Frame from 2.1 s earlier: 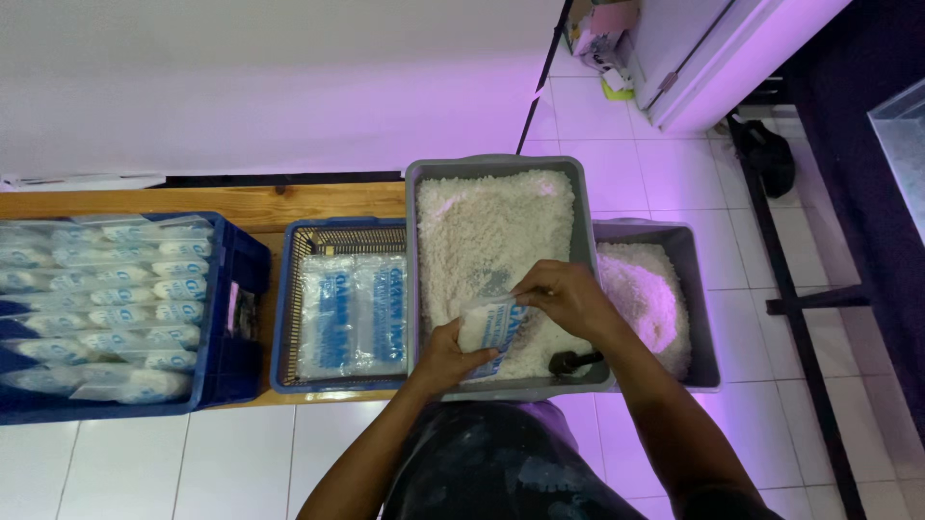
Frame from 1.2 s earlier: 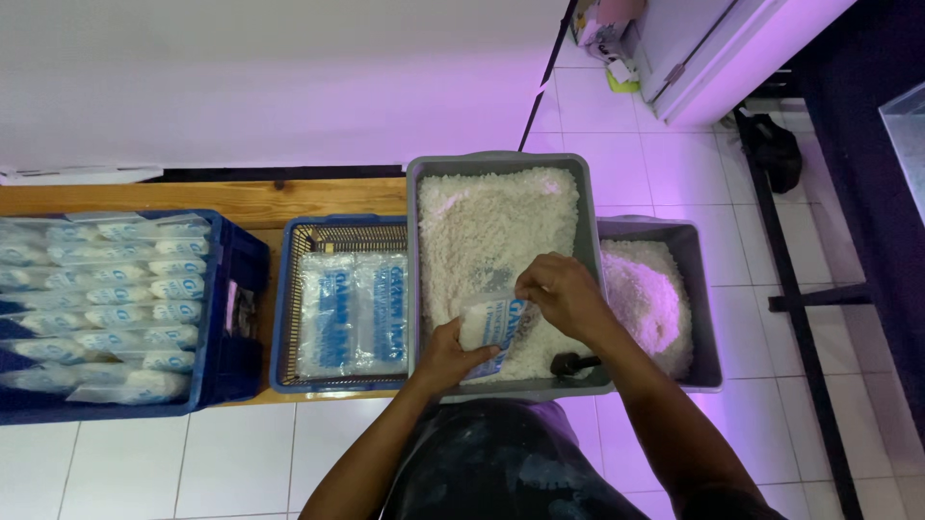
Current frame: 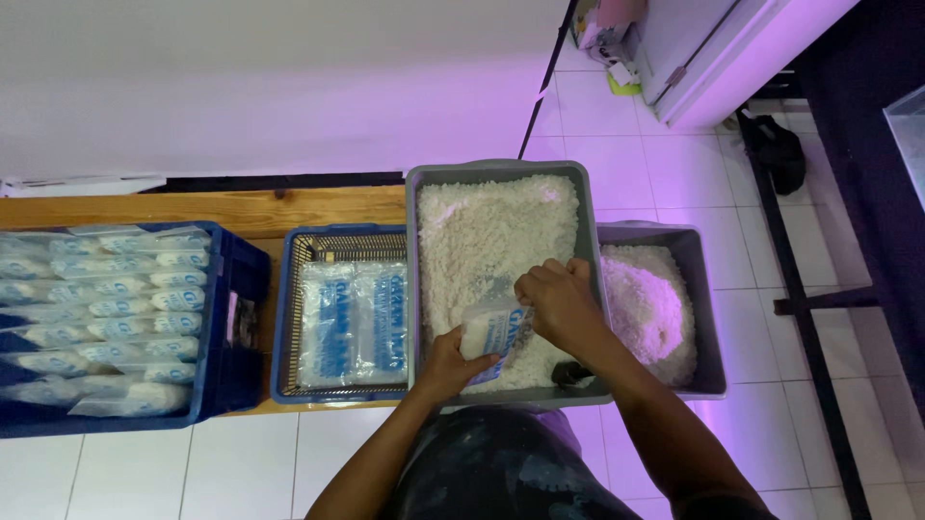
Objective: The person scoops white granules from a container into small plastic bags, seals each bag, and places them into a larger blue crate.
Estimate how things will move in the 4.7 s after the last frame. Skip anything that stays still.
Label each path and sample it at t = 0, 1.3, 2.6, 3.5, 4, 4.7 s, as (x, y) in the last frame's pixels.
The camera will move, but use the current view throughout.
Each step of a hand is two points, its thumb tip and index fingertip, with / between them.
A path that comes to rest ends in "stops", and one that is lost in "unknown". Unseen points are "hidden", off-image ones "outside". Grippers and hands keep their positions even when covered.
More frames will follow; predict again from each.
filled plastic bag with blue print: (493, 338) (477, 346) (415, 344) (367, 334) (266, 359) (214, 364)
left hand: (496, 360)/(490, 333) (487, 369)/(485, 336) (433, 364)/(436, 331) (387, 354)/(388, 327) (283, 372)/(293, 348) (225, 375)/(239, 351)
right hand: (522, 293)/(520, 299) (501, 309)/(503, 305) (415, 299)/(424, 302) (341, 285)/(348, 276) (245, 290)/(263, 287) (216, 295)/(223, 286)

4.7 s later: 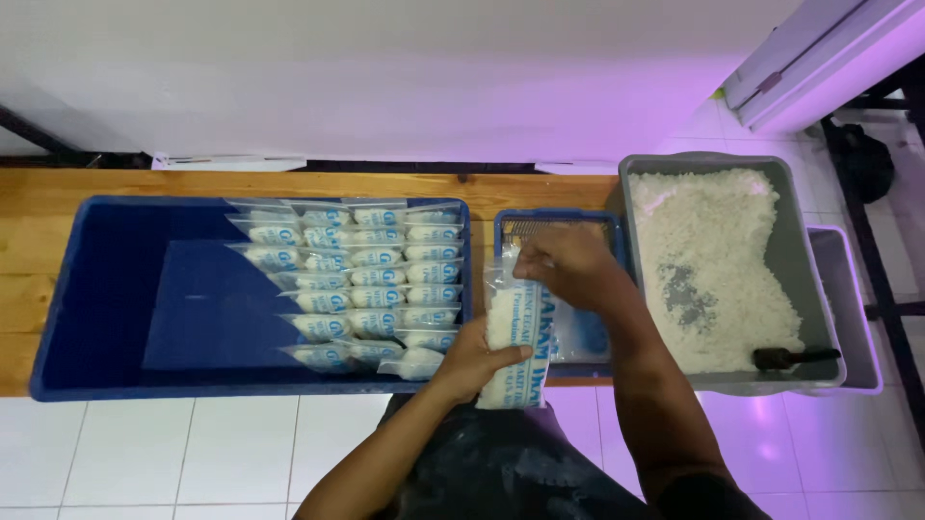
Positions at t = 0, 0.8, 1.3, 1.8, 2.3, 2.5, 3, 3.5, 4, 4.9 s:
filled plastic bag with blue print: (515, 338) (281, 327) (228, 334) (211, 300) (202, 306) (206, 305) (227, 287) (249, 291) (276, 291) (286, 298)
left hand: (530, 349)/(528, 328) (294, 326)/(297, 309) (236, 318)/(248, 313) (220, 298)/(232, 286) (223, 334)/(229, 297) (224, 314)/(234, 296) (236, 308)/(237, 281) (273, 308)/(277, 284) (303, 299)/(298, 280) (276, 276)/(309, 279)
right hand: (516, 273)/(524, 265) (256, 358)/(275, 335) (200, 373)/(221, 359) (175, 354)/(207, 326) (164, 356)/(190, 336) (175, 363)/(200, 346) (202, 313)/(238, 233) (247, 273)/(246, 271) (275, 273)/(283, 278) (272, 281)/(279, 282)

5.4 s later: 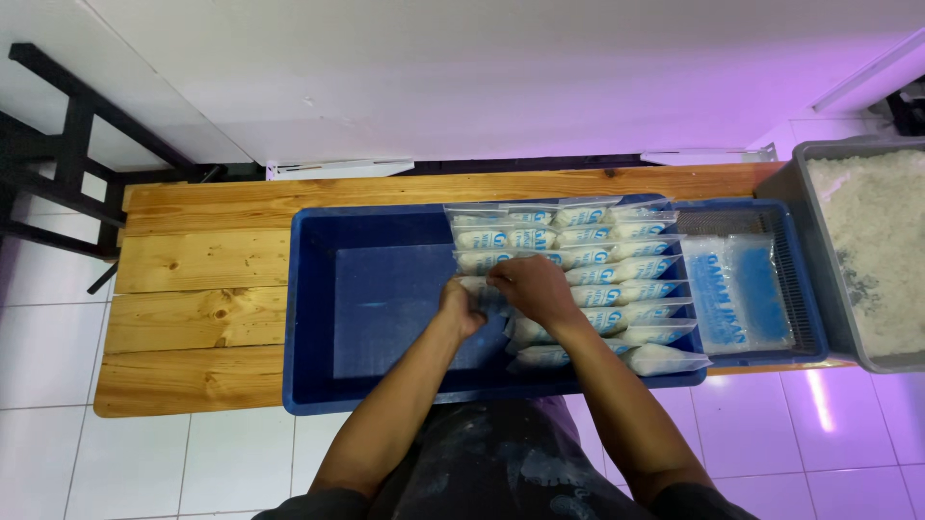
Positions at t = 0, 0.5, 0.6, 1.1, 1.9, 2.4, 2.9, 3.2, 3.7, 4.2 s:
clear plastic bag with blue print: (760, 290) (760, 290) (760, 290) (760, 290) (760, 290) (760, 284) (758, 282) (758, 278) (783, 271) outside
left hand: (471, 259)/(483, 264) (439, 246)/(451, 275) (428, 267)/(435, 277) (604, 305)/(596, 279) (748, 303)/(737, 289) (746, 319)/(738, 308) (732, 311)/(725, 301) (746, 303)/(736, 294) (792, 286)/(709, 269) outside/(913, 234)
right hand: (493, 276)/(492, 274) (517, 262)/(513, 250) (530, 264)/(529, 258) (632, 272)/(622, 273) (719, 300)/(723, 291) (710, 305)/(713, 292) (703, 322)/(711, 292) (706, 313)/(713, 286) (762, 299)/(757, 290) outside/(911, 303)

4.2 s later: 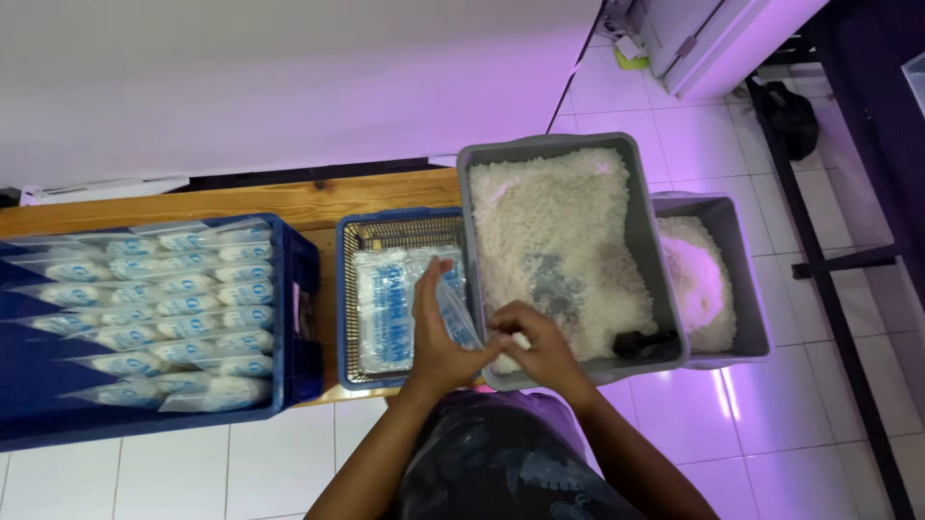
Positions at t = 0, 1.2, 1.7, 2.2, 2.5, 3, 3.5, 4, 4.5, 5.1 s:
clear plastic bag with blue print: (457, 315) (552, 288) (587, 296) (529, 302) (516, 304) (516, 315) (528, 326) (551, 311) (563, 304) (531, 312)
black scoop: (636, 344) (636, 344) (636, 344) (622, 342) (584, 345) (575, 294) (547, 304) (601, 272) (579, 298) (552, 310)
left hand: (510, 339)/(434, 258) (606, 344)/(612, 285) (596, 314)/(562, 260) (551, 318)/(501, 267) (541, 318)/(488, 273) (544, 334)/(484, 281) (553, 356)/(507, 293) (572, 336)/(531, 279) (581, 330)/(542, 270) (545, 331)/(512, 282)
right hand: (495, 334)/(491, 325) (607, 324)/(606, 310) (638, 302)/(632, 282) (641, 333)/(645, 340) (605, 343)/(604, 343) (602, 297)/(599, 290) (567, 305)/(563, 297) (639, 273)/(625, 259) (602, 295)/(582, 290) (581, 297)/(566, 289)

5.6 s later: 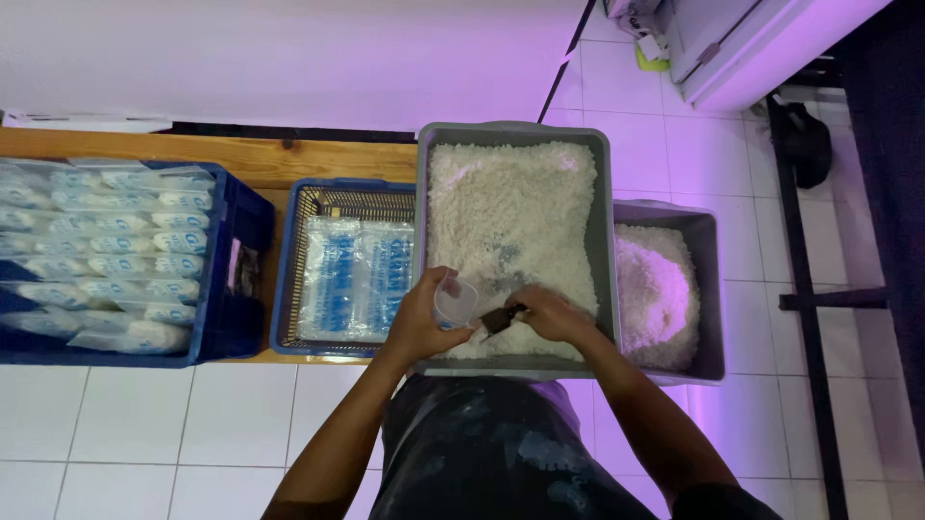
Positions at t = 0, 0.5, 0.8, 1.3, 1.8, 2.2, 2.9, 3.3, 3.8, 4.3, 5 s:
clear plastic bag with blue print: (457, 302) (481, 294) (478, 298) (467, 301) (466, 300) (483, 296) (469, 300) (468, 300) (478, 298) (471, 299) (469, 298)
black scoop: (499, 318) (532, 265) (506, 283) (529, 249) (515, 278) (532, 267) (554, 267) (505, 304) (537, 264) (516, 262) (506, 289)
left hand: (473, 334)/(452, 274) (498, 323)/(474, 264) (498, 322)/(473, 261) (489, 327)/(460, 263) (488, 329)/(457, 266) (501, 327)/(474, 262) (491, 325)/(459, 267) (490, 329)/(457, 267) (496, 326)/(466, 268) (492, 328)/(461, 269) (488, 332)/(463, 270)
right hand: (513, 310)/(505, 304) (571, 260)/(559, 250) (551, 278)/(528, 270) (555, 256)/(549, 241) (541, 277)/(532, 269) (573, 261)/(558, 251) (585, 273)/(578, 255) (526, 305)/(522, 296) (580, 265)/(564, 248) (571, 258)/(546, 250) (525, 286)/(517, 276)

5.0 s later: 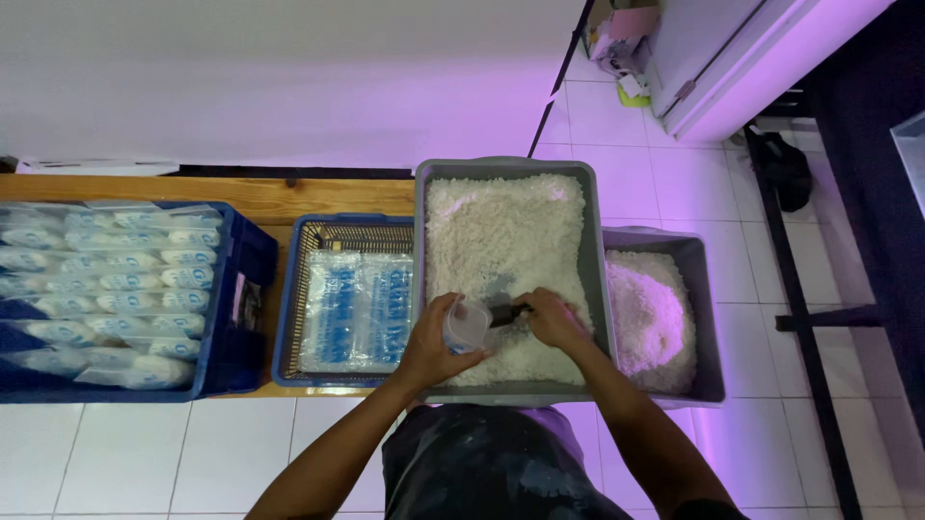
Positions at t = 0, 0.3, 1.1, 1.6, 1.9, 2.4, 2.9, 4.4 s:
black scoop: (503, 315) (531, 289) (538, 281) (502, 331) (530, 297) (492, 313) (519, 341) (518, 279)
right hand: (522, 312)/(513, 302) (565, 288)/(553, 276) (571, 287)/(559, 271) (520, 325)/(515, 317) (563, 295)/(553, 283) (537, 310)/(515, 303) (542, 340)/(537, 332) (547, 278)/(538, 269)

